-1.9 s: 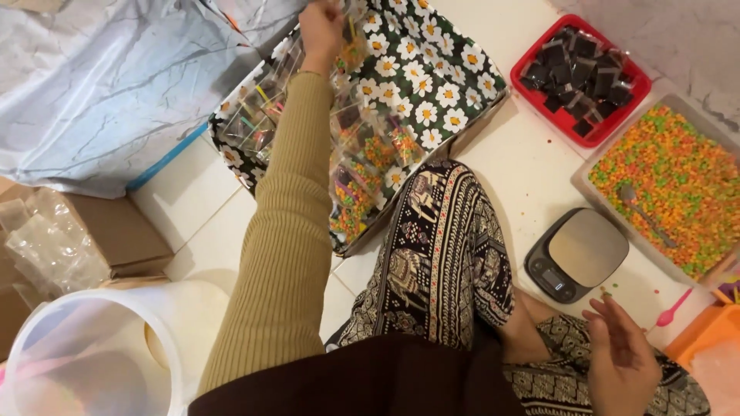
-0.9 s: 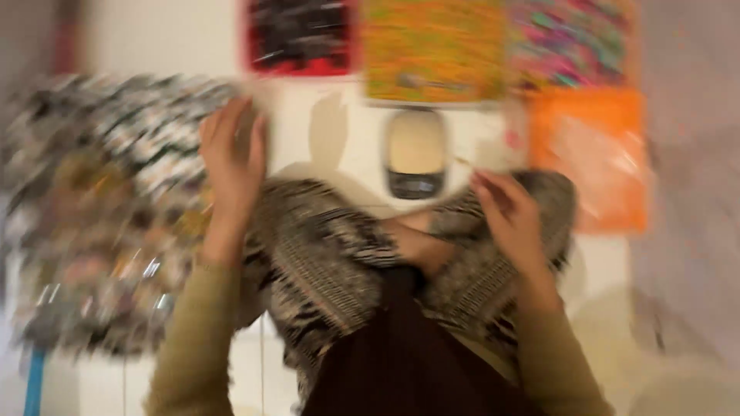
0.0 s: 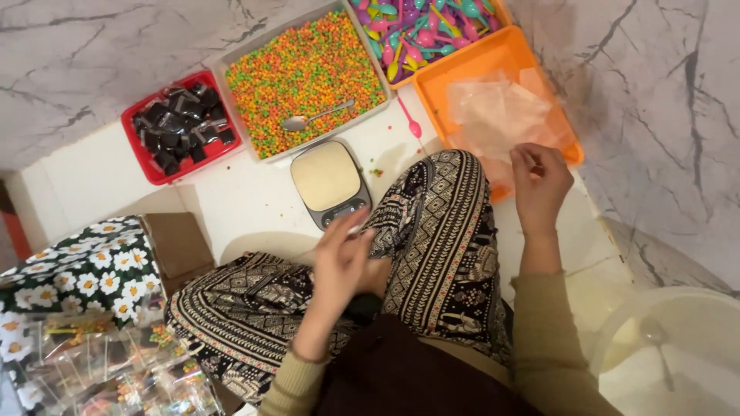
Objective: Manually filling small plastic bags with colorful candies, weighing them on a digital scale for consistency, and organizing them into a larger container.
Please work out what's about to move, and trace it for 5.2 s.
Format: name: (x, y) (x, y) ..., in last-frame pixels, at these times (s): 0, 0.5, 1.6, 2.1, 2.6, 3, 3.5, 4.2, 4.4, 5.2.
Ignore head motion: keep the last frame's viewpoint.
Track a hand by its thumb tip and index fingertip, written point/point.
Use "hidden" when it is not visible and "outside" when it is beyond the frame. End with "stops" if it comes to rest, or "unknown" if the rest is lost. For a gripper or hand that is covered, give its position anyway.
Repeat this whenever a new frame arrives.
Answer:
small clear plastic bag: (509, 144) (409, 205) (366, 226) (353, 221) (361, 221) (378, 225) (362, 175) (349, 165) (345, 170) (356, 210)
small pink plastic spoon: hidden hidden hidden hidden hidden hidden hidden hidden (420, 58) (347, 206)
left hand: (372, 230)/(365, 204) (372, 218)/(370, 208) (401, 259)/(388, 254) (378, 230)/(372, 245) (358, 232)/(355, 247) (402, 266)/(377, 186) (386, 194)/(359, 149) (371, 175)/(337, 142) (367, 176)/(331, 146) (374, 226)/(337, 190)
right hand: (511, 153)/(519, 149) (422, 192)/(436, 178) (398, 244)/(386, 240) (378, 232)/(383, 221) (375, 225)/(380, 214) (394, 222)/(395, 215) (414, 91)/(415, 91) (414, 49)/(416, 47) (416, 54)/(418, 48) (356, 196)/(358, 180)

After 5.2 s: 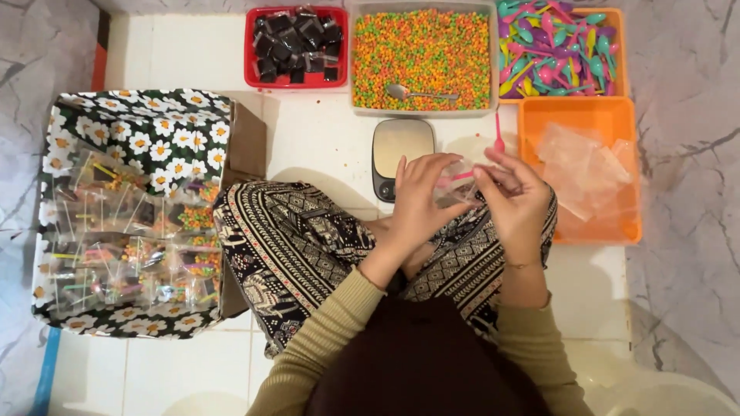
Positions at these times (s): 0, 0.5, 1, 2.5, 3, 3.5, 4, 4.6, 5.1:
small clear plastic bag: (456, 185) (441, 197) (350, 144) (338, 71) (340, 66) (359, 60) (372, 48) (347, 39) (361, 45)
small pink plastic spoon: (460, 177) (441, 193) (352, 140) (338, 70) (341, 66) (359, 59) (375, 47) (351, 38) (365, 46)
metal spoon: (419, 95) (419, 95) (419, 95) (435, 64) (440, 59) (429, 38) outside (424, 91) (432, 9)
left hand: (471, 207)/(461, 158) (459, 213)/(450, 167) (378, 153)/(347, 117) (360, 90)/(332, 45) (360, 89)/(338, 41) (371, 78)/(353, 42) (391, 63)/(372, 35) (371, 45)/(340, 22) (384, 59)/(354, 31)
right hand: (475, 172)/(484, 158) (453, 191)/(462, 179) (450, 110)/(454, 109) (457, 53)/(453, 54) (459, 54)/(454, 59) (460, 24)/(459, 30) (434, 2)/(428, 2) (437, 84)/(432, 88) outside/(457, 4)

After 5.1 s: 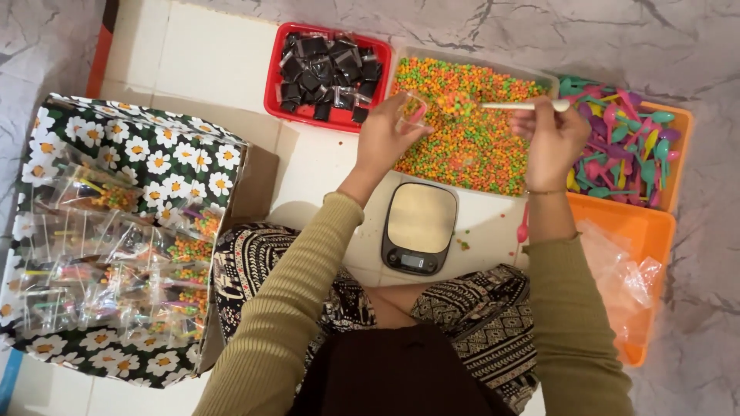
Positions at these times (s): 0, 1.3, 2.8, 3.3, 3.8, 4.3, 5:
small clear plastic bag: (410, 112) (402, 113) (411, 109) (423, 113) (415, 142) (416, 214) (434, 236)
small pink plastic spoon: (415, 114) (408, 113) hidden hidden hidden (416, 257) (430, 294)
metal spoon: (502, 105) (477, 123) (493, 118) (494, 113) (484, 161) (486, 154) (486, 154)
left hand: (433, 134)/(406, 95) (427, 131)/(397, 103) (438, 131)/(404, 97) (439, 139)/(411, 104) (431, 182)/(402, 150) (418, 267)/(390, 230) (387, 292)/(394, 259)
right hand: (540, 100)/(530, 103) (512, 123)/(507, 125) (541, 125)/(532, 129) (524, 143)/(512, 140) (481, 186)/(507, 162) (410, 294)/(422, 272) (441, 335)/(455, 323)

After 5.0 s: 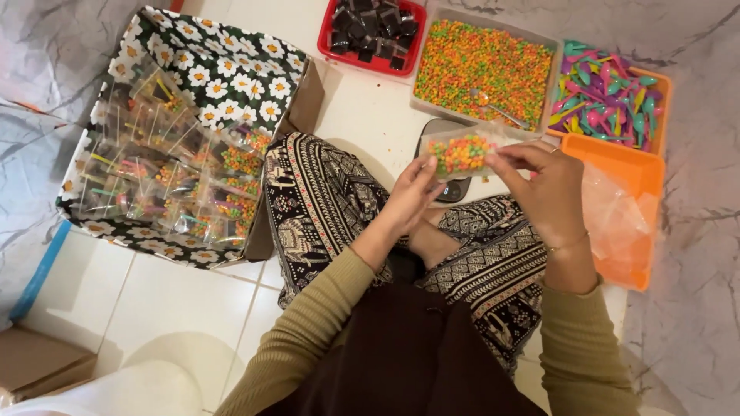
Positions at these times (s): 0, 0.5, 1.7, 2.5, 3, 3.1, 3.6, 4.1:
small clear plastic bag: (460, 154) (466, 151) (452, 142) (452, 142) (452, 142) (452, 142) (456, 138) (448, 130)
left hand: (433, 154)/(431, 152) (419, 158)/(424, 149) (347, 144)/(351, 137) (350, 151)/(354, 145) (352, 148)/(355, 142) (353, 147)/(356, 142) (357, 141)/(361, 136) (452, 161)/(446, 93)
right hand: (487, 161)/(498, 151) (502, 148)/(509, 147) (519, 161)/(528, 155) (520, 165)/(520, 160) (491, 158)/(494, 159) (491, 154)/(494, 157) (480, 149)/(485, 153) (452, 129)/(454, 127)

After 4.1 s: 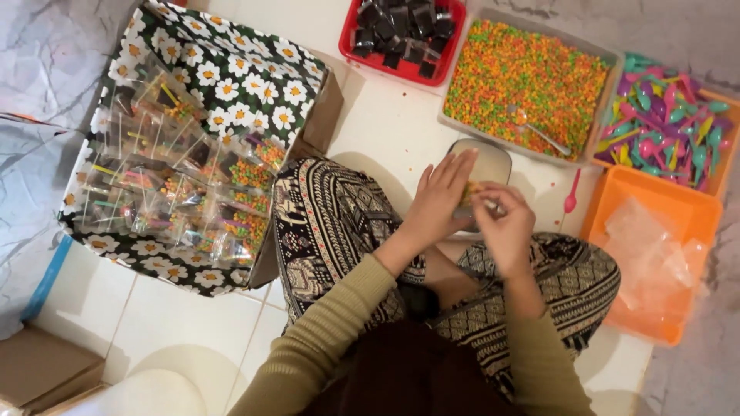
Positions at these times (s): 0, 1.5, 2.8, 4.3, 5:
small clear plastic bag: (472, 194) (393, 193) (459, 328) (458, 351) (463, 355)
small pink plastic spoon: hidden (396, 185) (463, 326) (462, 342) hidden
dark chocolate sachet: hidden (432, 163) (455, 328) (460, 354) (456, 355)
left hand: (473, 225)/(473, 155) (420, 204)/(390, 155) (476, 366)/(459, 305) (462, 342)/(468, 336) (463, 347)/(471, 345)
right hand: (476, 195)/(479, 191) (438, 160)/(455, 142) (472, 359)/(464, 340) (484, 341)/(484, 339) (482, 349)/(480, 349)

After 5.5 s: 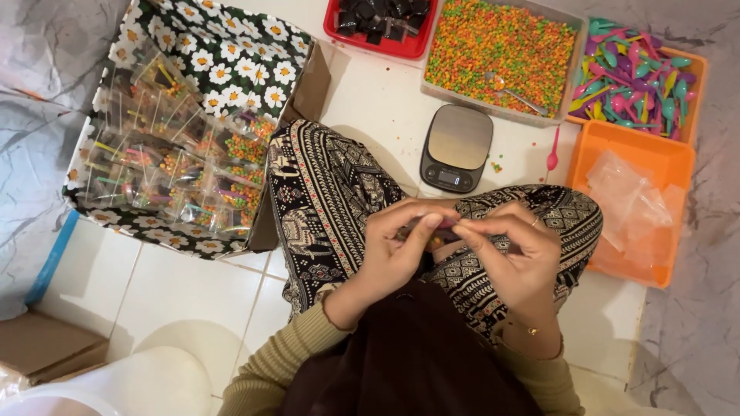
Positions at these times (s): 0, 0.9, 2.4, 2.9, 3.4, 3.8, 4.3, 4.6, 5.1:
small clear plastic bag: (447, 229) (348, 161) (163, 77) stops
small clear plastic bag: hidden hidden hidden (617, 197) (617, 197) (613, 192) (556, 177) (524, 186) (515, 188)
left hand: (441, 217)/(454, 213) (333, 157)/(357, 150) (327, 66)/(322, 77) (482, 168)/(493, 158) (499, 193)/(505, 185) (517, 198)/(525, 189) (525, 172)/(530, 151) (501, 182)/(504, 175) (512, 218)/(508, 207)
right hand: (465, 229)/(465, 226) (448, 219)/(469, 176) (493, 210)/(490, 215) (621, 219)/(631, 209) (589, 205)/(608, 208) (586, 195)/(592, 194) (573, 196)/(569, 182) (546, 183)/(562, 176) (504, 215)/(521, 203)

